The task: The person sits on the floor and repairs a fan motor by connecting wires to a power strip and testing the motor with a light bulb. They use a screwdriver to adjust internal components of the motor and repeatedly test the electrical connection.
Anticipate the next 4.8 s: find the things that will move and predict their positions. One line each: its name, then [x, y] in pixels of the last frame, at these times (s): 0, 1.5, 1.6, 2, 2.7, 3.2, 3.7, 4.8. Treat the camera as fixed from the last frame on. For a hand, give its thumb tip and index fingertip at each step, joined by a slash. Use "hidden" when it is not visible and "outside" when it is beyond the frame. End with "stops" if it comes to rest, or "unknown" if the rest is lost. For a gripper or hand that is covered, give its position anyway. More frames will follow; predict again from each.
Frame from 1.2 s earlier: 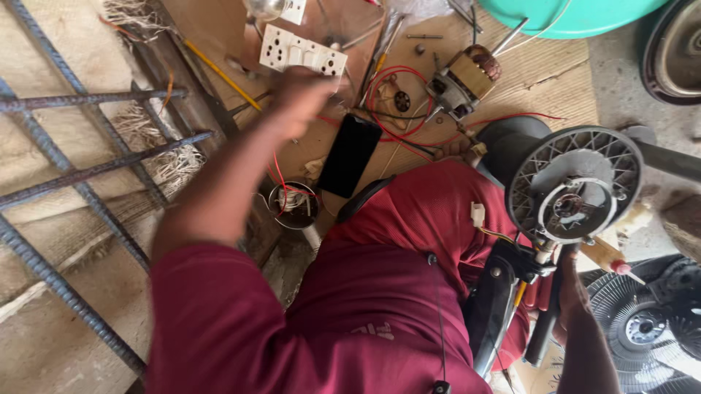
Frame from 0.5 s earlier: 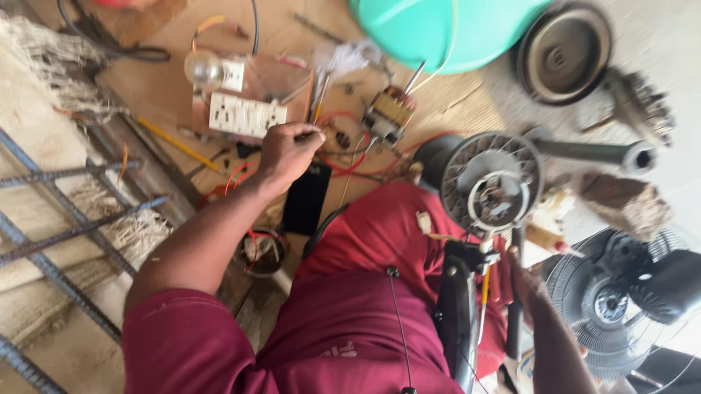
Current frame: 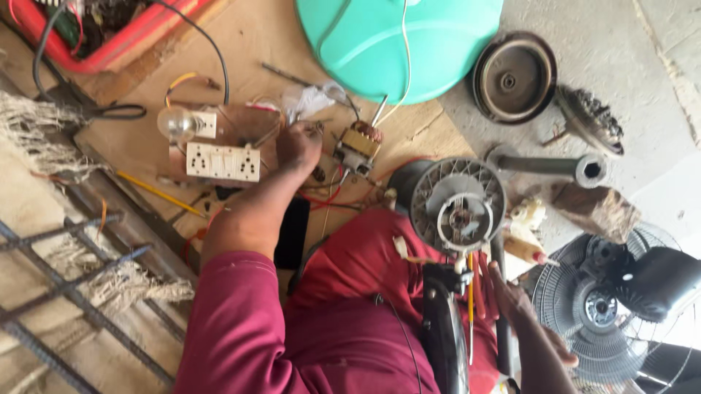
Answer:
hammer with dark handle: [503, 306] [503, 306] [503, 306] [503, 306] [503, 306] [503, 306] [503, 306] [610, 313]
left hand: [317, 127]/[313, 125] [264, 94]/[273, 111] [265, 93]/[274, 111] [276, 91]/[280, 109] [261, 89]/[272, 109] [244, 98]/[254, 105] [254, 111]/[264, 112] [402, 202]/[400, 204]

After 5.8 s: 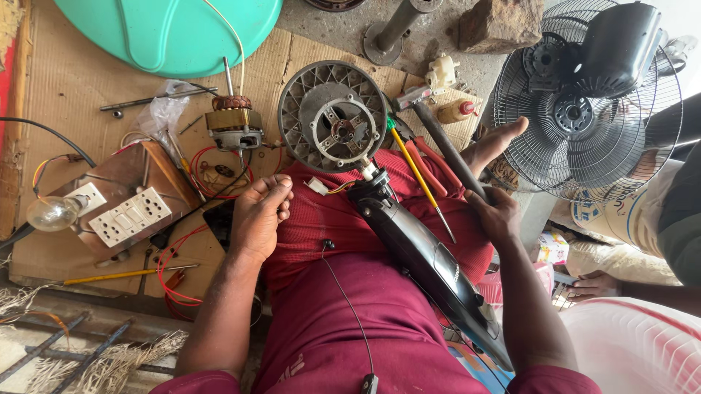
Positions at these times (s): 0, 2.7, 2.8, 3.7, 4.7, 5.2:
left hand: [287, 183]/[288, 183] [283, 193]/[285, 184] [281, 192]/[283, 185] [309, 185]/[308, 174] [266, 196]/[268, 185] [255, 186]/[263, 182]

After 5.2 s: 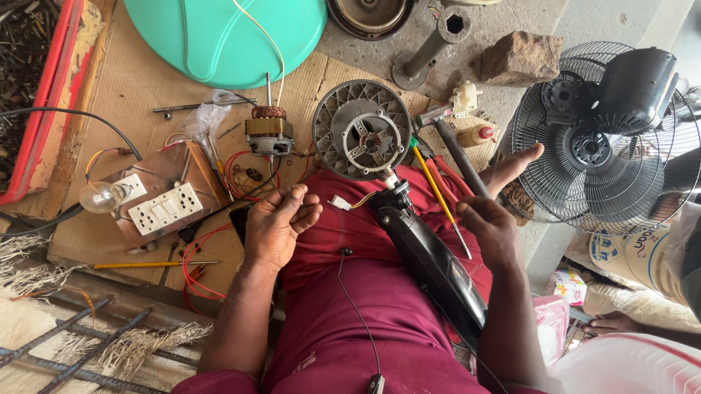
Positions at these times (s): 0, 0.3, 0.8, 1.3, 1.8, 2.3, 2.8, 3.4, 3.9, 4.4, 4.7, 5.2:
yellow screwdriver with green handle: [434, 186] [434, 186] [430, 196] [427, 177] [458, 188] [461, 195] [484, 181] [488, 181] [401, 197] [390, 185] [406, 221] [406, 221]
left hand: [296, 193]/[303, 191] [288, 190]/[295, 191] [272, 177]/[284, 192] [289, 92]/[302, 98] [343, 101]/[350, 112] [382, 105]/[388, 118] [264, 130]/[284, 139] [271, 198]/[266, 194] [194, 191]/[186, 181] [233, 172]/[234, 175] [265, 174]/[255, 183] [269, 191]/[268, 198]
right hand: [464, 206]/[461, 202] [455, 221]/[457, 218] [437, 231]/[448, 222] [433, 219]/[439, 214] [446, 224]/[455, 218] [444, 228]/[451, 221] [462, 224]/[464, 225] [479, 217]/[471, 202] [456, 212]/[459, 203] [451, 207]/[451, 194] [434, 181]/[433, 177] [430, 184]/[432, 172]

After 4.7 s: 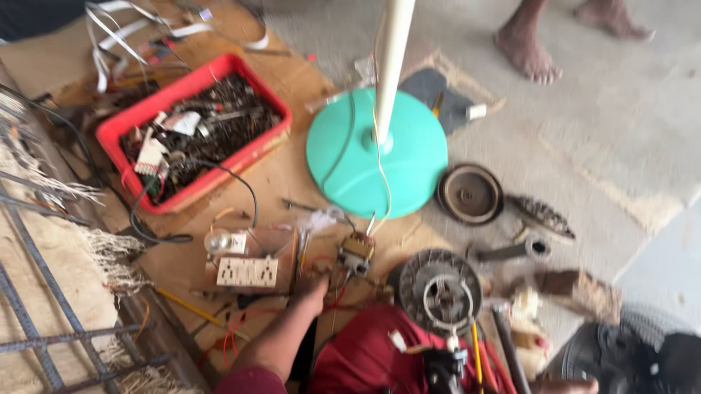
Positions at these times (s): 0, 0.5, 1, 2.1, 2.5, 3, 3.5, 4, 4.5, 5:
white wire connector with leads: [398, 341] [398, 341] [398, 341] [407, 329] stops
left hand: [330, 265]/[314, 269] [324, 281]/[319, 287] [321, 275]/[319, 285] [427, 367]/[422, 365] [419, 340]/[411, 347] [415, 334]/[405, 343] [414, 334]/[403, 341] [387, 328]/[397, 320] [392, 315]/[396, 316] [393, 312]/[393, 314]
right hand: [477, 337]/[476, 331] [473, 338]/[477, 327] [473, 342]/[481, 326] [430, 366]/[435, 335] [449, 356]/[457, 329] [449, 352]/[459, 327] [435, 356]/[446, 330] stops

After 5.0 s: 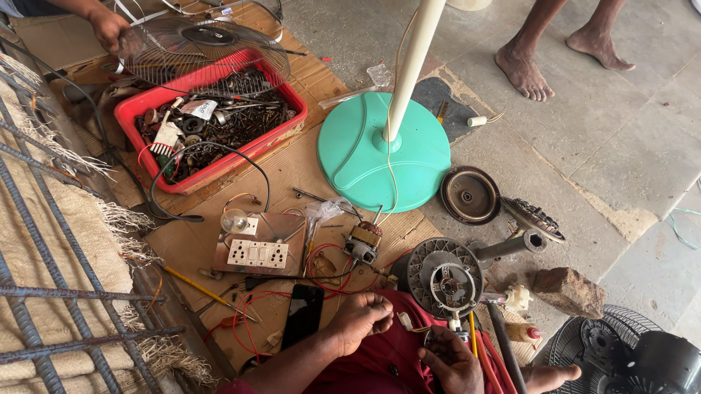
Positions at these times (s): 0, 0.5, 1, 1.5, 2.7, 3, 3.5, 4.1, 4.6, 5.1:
left hand: [388, 306]/[389, 309] [386, 315]/[388, 312] [387, 306]/[390, 310] [383, 315]/[387, 313] [380, 312]/[384, 308] [383, 311]/[387, 308] [400, 318]/[402, 327] [395, 329]/[401, 330] [390, 332]/[399, 330] [395, 319]/[397, 324]

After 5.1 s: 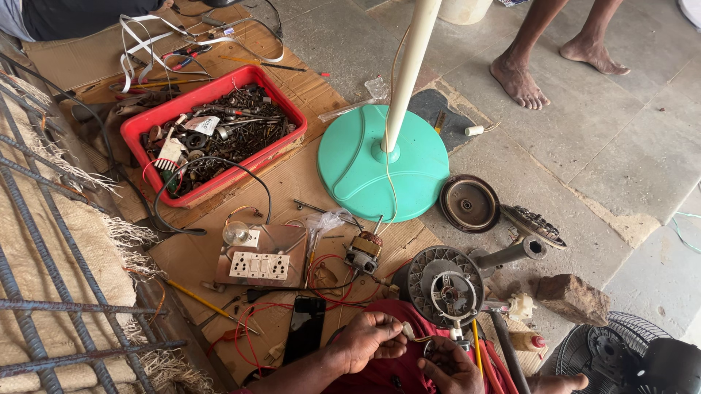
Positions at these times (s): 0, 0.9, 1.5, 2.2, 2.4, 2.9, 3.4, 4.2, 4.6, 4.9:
left hand: [397, 325]/[400, 331] [397, 326]/[400, 327] [394, 343]/[399, 339] [390, 329]/[391, 326] [385, 327]/[386, 323] [386, 330]/[392, 327] [397, 341]/[398, 342] [392, 337]/[397, 335] [393, 325]/[396, 330] [391, 315]/[390, 326]
right hand: [423, 363]/[433, 341] [422, 355]/[433, 334] [438, 359]/[447, 338] [436, 362]/[445, 341] [436, 360]/[444, 338] [451, 343]/[444, 327] [470, 337]/[443, 330] [436, 355]/[445, 336] stops

